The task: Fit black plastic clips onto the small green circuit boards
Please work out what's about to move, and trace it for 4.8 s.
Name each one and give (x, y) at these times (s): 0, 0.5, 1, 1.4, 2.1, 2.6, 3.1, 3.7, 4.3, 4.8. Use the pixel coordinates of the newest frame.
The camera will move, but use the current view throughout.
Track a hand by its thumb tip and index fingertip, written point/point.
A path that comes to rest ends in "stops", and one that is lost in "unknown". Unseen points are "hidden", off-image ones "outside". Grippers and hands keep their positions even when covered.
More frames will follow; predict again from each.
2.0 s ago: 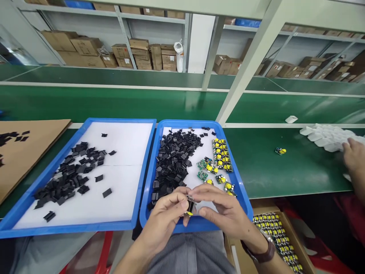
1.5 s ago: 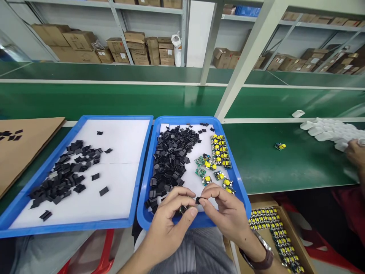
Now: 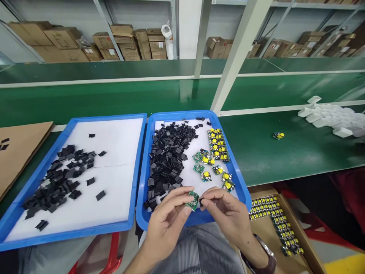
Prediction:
green circuit board with yellow transformer: (192, 201) (194, 204) (193, 206) (193, 207) (193, 209) (193, 207) (193, 209) (193, 204) (191, 208) (264, 152)
black plastic clip: (201, 203) (198, 204) (197, 204) (197, 205) (196, 207) (196, 205) (196, 207) (197, 201) (193, 205) hidden
left hand: (190, 212)/(194, 199) (191, 212)/(193, 199) (192, 213)/(196, 200) (191, 212)/(198, 201) (190, 213)/(199, 204) (193, 213)/(199, 200) (191, 213)/(200, 202) (191, 211)/(194, 194) (193, 209)/(196, 197) (199, 188)/(211, 178)
right hand: (204, 203)/(204, 201) (201, 206)/(200, 203) (200, 207)/(199, 206) (201, 206)/(198, 209) (200, 207)/(197, 209) (200, 205)/(200, 209) (200, 206)/(199, 210) (201, 216)/(198, 200) (194, 216)/(193, 205) (267, 144)/(266, 149)

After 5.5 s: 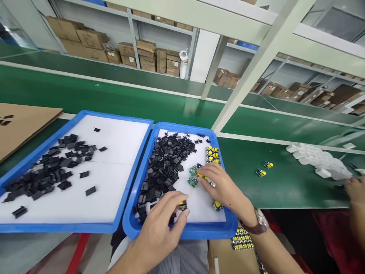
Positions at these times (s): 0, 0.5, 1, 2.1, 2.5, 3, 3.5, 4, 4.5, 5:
green circuit board with yellow transformer: (182, 205) (170, 211) hidden (187, 208) (185, 211) (185, 215) (184, 211) (185, 214) (180, 213) (181, 216)
black plastic clip: hidden (180, 167) (171, 204) (192, 208) (190, 213) (190, 210) (189, 211) (190, 211) (183, 210) (183, 213)
left hand: (185, 211)/(191, 200) (173, 217)/(178, 202) (163, 204)/(169, 205) (181, 215)/(185, 199) (180, 213)/(187, 199) (184, 222)/(187, 206) (188, 223)/(190, 202) (182, 219)/(187, 206) (180, 218)/(185, 204) (180, 221)/(182, 212)
right hand: (199, 178)/(195, 174) (183, 169)/(178, 166) (172, 208)/(169, 205) (196, 213)/(195, 209) (195, 219)/(191, 213) (192, 222)/(188, 219) (191, 213)/(189, 207) (189, 222)/(189, 210) (186, 223)/(185, 211) (188, 227)/(183, 219)

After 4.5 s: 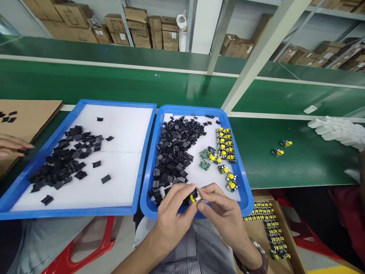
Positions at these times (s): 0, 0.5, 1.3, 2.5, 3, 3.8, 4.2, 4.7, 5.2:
green circuit board with yellow transformer: (194, 196) (196, 199) (277, 149) (278, 152) stops
green circuit board with yellow transformer: (232, 186) (232, 186) (232, 186) (177, 187) (184, 186) (194, 185) (197, 191) (199, 195) (200, 194)
black plastic clip: hidden hidden hidden (193, 167) (194, 189) (208, 191) stops
left hand: (194, 200)/(198, 188) (195, 203)/(197, 196) (215, 194)/(225, 185) (177, 188)/(184, 181) (190, 192)/(197, 192) (191, 191)/(194, 177) (195, 199)/(196, 182) (198, 202)/(201, 185) (200, 203)/(204, 184)
right hand: (201, 205)/(199, 194) (203, 209)/(199, 203) (278, 150)/(276, 157) (196, 166)/(192, 167) (202, 196)/(195, 192) (212, 193)/(211, 192) (207, 194)/(205, 191) (208, 196)/(204, 196) (208, 194)/(204, 196)

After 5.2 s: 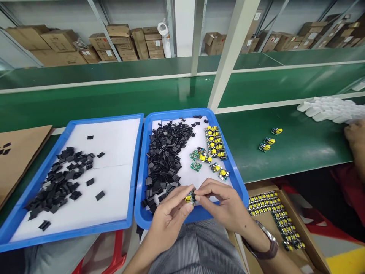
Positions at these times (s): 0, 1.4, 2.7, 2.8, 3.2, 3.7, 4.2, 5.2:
green circuit board with yellow transformer: (190, 198) (191, 205) (187, 207) (188, 208) (187, 206) (187, 205) (188, 209) (188, 205)
black plastic clip: (194, 195) (195, 205) (194, 201) (195, 202) (194, 202) (194, 202) (194, 206) (193, 203)
left hand: (191, 207)/(194, 187) (192, 215)/(196, 197) stops
right hand: (198, 197)/(193, 200) (198, 211)/(197, 200) (195, 205)/(196, 200) (195, 205)/(197, 201) (196, 201)/(199, 199) (194, 204)/(199, 202) (193, 207)/(199, 207) (195, 204)/(195, 209)

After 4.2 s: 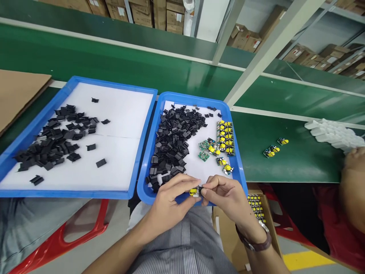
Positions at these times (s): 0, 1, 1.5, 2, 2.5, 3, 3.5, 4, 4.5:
green circuit board with yellow transformer: (195, 192) (194, 188) (195, 193) (197, 187) (261, 153) (269, 153) stops
green circuit board with yellow transformer: (212, 148) (212, 148) (212, 148) (212, 148) (212, 148) (202, 166) (190, 188) (173, 178) (182, 181)
black plastic clip: hidden hidden hidden hidden hidden hidden (183, 144) (185, 169) (197, 176)
left hand: (194, 195)/(203, 182) (195, 196)/(203, 180) (197, 201)/(204, 183) (196, 190)/(199, 179) (201, 168)/(214, 157) (193, 177)/(207, 173) (191, 192)/(203, 188) (182, 173)/(187, 172) (194, 180)/(201, 181)
right hand: (201, 191)/(205, 192) (201, 189)/(201, 193) (199, 195)/(202, 187) (200, 196)/(201, 190) (267, 154)/(261, 159) (231, 147)/(227, 143) (183, 145)/(181, 146) (192, 169)/(183, 168) (201, 180)/(202, 178)

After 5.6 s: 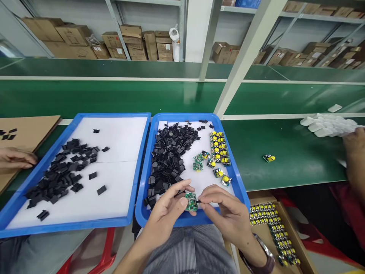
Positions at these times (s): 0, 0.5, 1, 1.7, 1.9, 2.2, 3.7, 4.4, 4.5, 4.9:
green circuit board with yellow transformer: (191, 202) (193, 201) (191, 204) (194, 209) (195, 212) (189, 208) (183, 210) (187, 208) (187, 205) (185, 207)
black plastic clip: (198, 201) (198, 201) (197, 203) (201, 205) (202, 207) (200, 203) (192, 207) (193, 204) (195, 201) (194, 201)
left hand: (185, 198)/(192, 186) (196, 211)/(194, 190) (197, 212)/(199, 192) (199, 214)/(202, 196) (196, 214)/(204, 199) (195, 213)/(196, 196) (190, 214)/(192, 202) (191, 212)/(196, 198) (192, 210)/(194, 194) (190, 210)/(191, 196)
right hand: (203, 204)/(201, 204) (202, 206)/(198, 204) (201, 205)/(198, 207) (203, 206)/(204, 205) (202, 205)/(203, 204) (204, 204)/(201, 198) (196, 209)/(196, 208) (195, 206)/(195, 206) (197, 205)/(194, 199) (197, 216)/(193, 199)

